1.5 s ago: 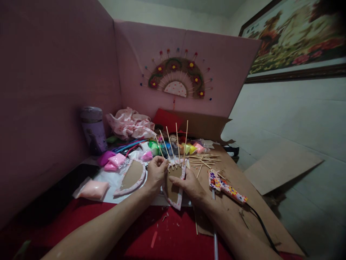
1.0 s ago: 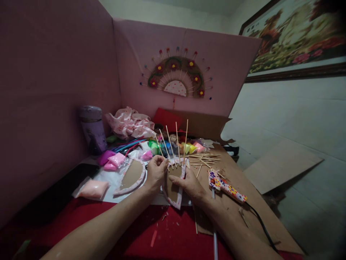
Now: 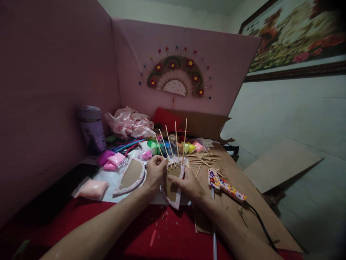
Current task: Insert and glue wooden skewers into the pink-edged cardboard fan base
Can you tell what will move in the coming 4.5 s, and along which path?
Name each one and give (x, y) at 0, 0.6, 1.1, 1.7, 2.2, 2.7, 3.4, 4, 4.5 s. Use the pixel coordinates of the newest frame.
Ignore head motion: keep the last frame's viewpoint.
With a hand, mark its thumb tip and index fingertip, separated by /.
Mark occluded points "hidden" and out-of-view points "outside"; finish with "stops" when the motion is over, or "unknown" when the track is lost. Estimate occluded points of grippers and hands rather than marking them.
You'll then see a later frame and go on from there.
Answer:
pink-edged cardboard fan base with skewers: (173, 184) (172, 184) (172, 183) (174, 182) (176, 182) (176, 182) (176, 181) (177, 177) (177, 176)
wooden skewer: (161, 151) (161, 150) (162, 148) (161, 146) (160, 146) (160, 147) (161, 145) (165, 140) (166, 139)
left hand: (169, 159)/(164, 162) (169, 159)/(164, 162) (169, 157)/(165, 161) (171, 157)/(168, 162) (172, 159)/(167, 163) (173, 160)/(167, 163) (172, 158)/(167, 163) (176, 164)/(172, 166) (176, 162)/(174, 164)
right hand: (168, 177)/(169, 170) (167, 177)/(169, 172) (167, 177)/(167, 173) (171, 175)/(169, 170) (173, 174)/(172, 169) (174, 172)/(173, 167) (173, 172)/(172, 168) (174, 170)/(173, 165) (176, 168)/(175, 163)

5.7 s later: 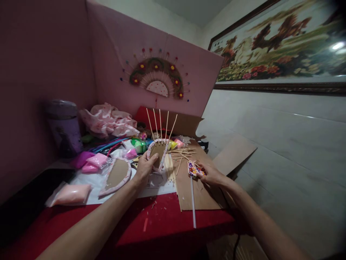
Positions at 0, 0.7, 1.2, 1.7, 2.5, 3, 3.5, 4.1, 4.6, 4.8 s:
pink-edged cardboard fan base with skewers: (157, 155) (157, 156) (160, 160) (160, 161) (155, 161) (159, 168) stops
floral hot glue gun: (197, 170) (196, 167) (204, 159) (200, 156) (202, 157) (198, 169) (227, 167) (224, 164) (197, 153) (180, 150)
wooden skewer: (150, 126) (153, 128) (157, 134) (159, 135) (151, 141) (153, 143) stops
left hand: (160, 153)/(158, 150) (160, 155)/(159, 152) (164, 161)/(163, 155) (163, 164)/(163, 157) (152, 159)/(150, 153) (168, 164)/(170, 154) (166, 165)/(166, 168) (174, 147)/(177, 143) (152, 165)/(149, 161) (150, 166)/(148, 159)
right hand: (199, 175)/(194, 168) (196, 172)/(191, 168) (197, 162)/(200, 166) (194, 159)/(199, 168) (195, 159)/(196, 168) (191, 172)/(189, 173) (219, 162)/(216, 169) (213, 163)/(212, 169) (187, 160)/(187, 165) (171, 157)/(176, 163)

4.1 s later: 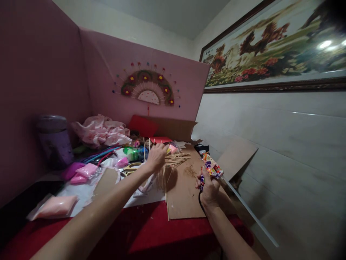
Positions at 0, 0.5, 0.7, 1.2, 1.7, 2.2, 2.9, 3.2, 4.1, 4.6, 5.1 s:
pink-edged cardboard fan base with skewers: (146, 178) (148, 177) (147, 176) (141, 165) (145, 168) stops
floral hot glue gun: (210, 168) (180, 158) (162, 156) (161, 164) stops
wooden skewer: (144, 150) (145, 151) (145, 152) (140, 137) (145, 139) (146, 139) (147, 140) stops
left hand: (165, 153)/(169, 149) (143, 173)/(141, 169) (141, 174)/(140, 167) (142, 167)/(141, 169) (146, 171)/(146, 171) (147, 171)/(148, 171) stops
right hand: (202, 168)/(202, 175) (172, 166)/(174, 172) (156, 164)/(162, 170) (156, 169)/(158, 181) (156, 170)/(160, 185) (157, 170)/(160, 185) (156, 172)/(159, 184) (156, 172)/(159, 184) (156, 171)/(158, 178) stops

